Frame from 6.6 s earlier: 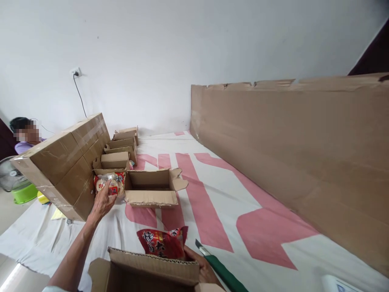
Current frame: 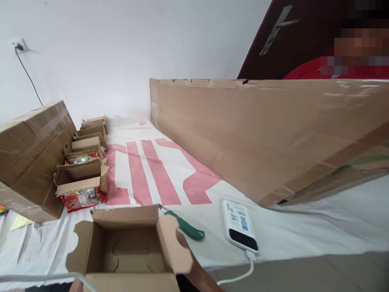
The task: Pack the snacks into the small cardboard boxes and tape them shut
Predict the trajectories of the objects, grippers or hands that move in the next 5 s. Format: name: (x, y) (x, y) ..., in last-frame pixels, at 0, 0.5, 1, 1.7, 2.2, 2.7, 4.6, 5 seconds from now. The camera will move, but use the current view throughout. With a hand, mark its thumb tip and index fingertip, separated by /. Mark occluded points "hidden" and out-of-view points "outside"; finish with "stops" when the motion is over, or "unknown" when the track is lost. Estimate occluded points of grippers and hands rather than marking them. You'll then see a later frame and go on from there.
small cardboard box with clear tape: hidden hidden hidden hidden hidden hidden (25, 253) (78, 264)

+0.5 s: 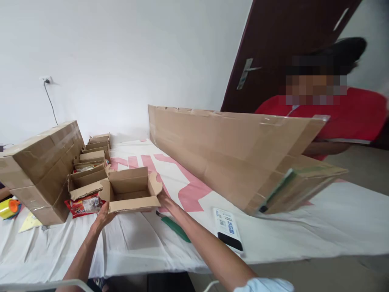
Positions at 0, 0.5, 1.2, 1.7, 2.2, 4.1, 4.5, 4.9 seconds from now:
small cardboard box with clear tape: hidden hidden hidden hidden hidden (36, 247) (83, 257) (90, 259)

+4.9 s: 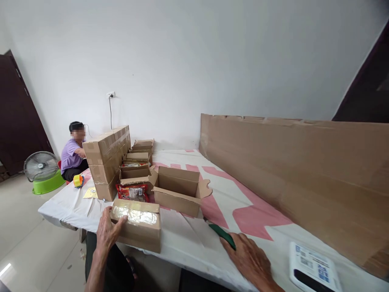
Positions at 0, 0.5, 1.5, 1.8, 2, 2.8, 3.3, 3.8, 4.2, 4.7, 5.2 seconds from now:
green utility knife: (222, 234) (222, 234) (222, 234) (222, 234) (222, 234) (222, 234) (222, 234) (221, 240) (180, 220) (178, 230) (174, 224)
small cardboard box with clear tape: (136, 224) (144, 225) (147, 228) (146, 228) (147, 228) (146, 228) (144, 224) (145, 224) (147, 224) stops
left hand: (123, 215)/(114, 209) (124, 218)/(121, 211) (122, 218)/(120, 221) (123, 218)/(121, 220) (124, 217)/(122, 217) (124, 217)/(123, 217) (120, 213)/(122, 214) (123, 213)/(123, 213) (125, 216)/(126, 211) (130, 219)/(133, 210) (130, 223)/(133, 214)
right hand: (225, 237)/(227, 240) (224, 237)/(226, 240) (226, 238)/(227, 241) (225, 239)/(227, 242) (226, 239)/(226, 243) (226, 238)/(226, 242) (226, 238)/(229, 241) (228, 246)/(231, 252) (178, 222)/(177, 225) (183, 237)/(180, 228) (181, 229)/(175, 227)

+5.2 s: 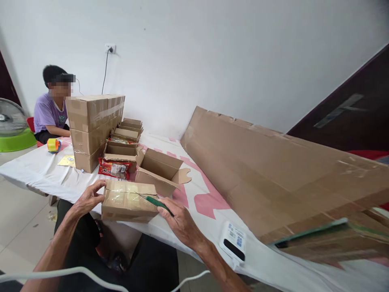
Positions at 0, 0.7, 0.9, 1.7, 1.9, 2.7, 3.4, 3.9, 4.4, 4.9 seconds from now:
green utility knife: (157, 203) (129, 190) (126, 190) (121, 188) (124, 188) (175, 183) (187, 213) (230, 232) stops
left hand: (110, 197)/(113, 188) (108, 200)/(112, 190) (108, 200)/(112, 190) (108, 199)/(112, 188) (108, 201)/(113, 189) (108, 194)/(112, 182) (111, 204)/(114, 177) (120, 192)/(119, 175) (110, 179)/(112, 167) (116, 194)/(112, 178)
right hand: (159, 206)/(152, 203) (132, 190)/(129, 194) (131, 190)/(128, 193) (126, 189)/(129, 192) (129, 189)/(135, 192) (174, 182)/(174, 189) (181, 212)/(181, 209) (145, 197)/(150, 177) (166, 194)/(159, 185) (148, 204)/(148, 199)

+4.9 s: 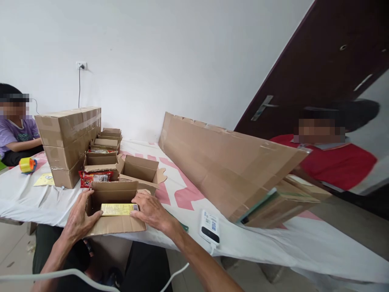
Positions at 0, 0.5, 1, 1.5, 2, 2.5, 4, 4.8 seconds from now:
yellow snack box: (119, 209) (117, 212) (115, 208) (116, 206) (123, 199) (122, 192) (113, 175) (113, 173)
left hand: (99, 209)/(94, 192) (99, 212)/(94, 191) (103, 214)/(104, 199) (100, 211)/(101, 198) (100, 210)/(102, 195) (108, 197)/(109, 176) (105, 181)/(100, 168) (107, 182)/(103, 169)
right hand: (131, 212)/(131, 207) (126, 218)/(126, 208) (127, 212)/(126, 208) (127, 211)/(125, 205) (131, 199)/(126, 190) (128, 192)/(122, 178) (122, 177)/(121, 175) (121, 173)/(119, 174)

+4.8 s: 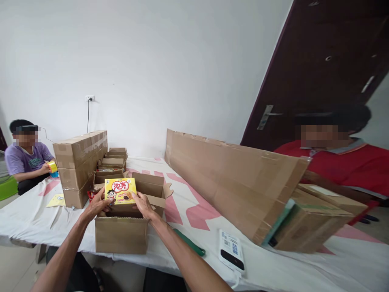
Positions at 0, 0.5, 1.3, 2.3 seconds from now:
yellow snack box: (120, 191) (120, 191) (120, 191) (174, 189)
left hand: (116, 199)/(112, 187) (116, 198)/(112, 188) (116, 199)/(111, 187) (104, 228)/(111, 212)
right hand: (129, 190)/(127, 192) (128, 189)/(127, 192) (129, 192)/(128, 192) (182, 199)/(181, 192)

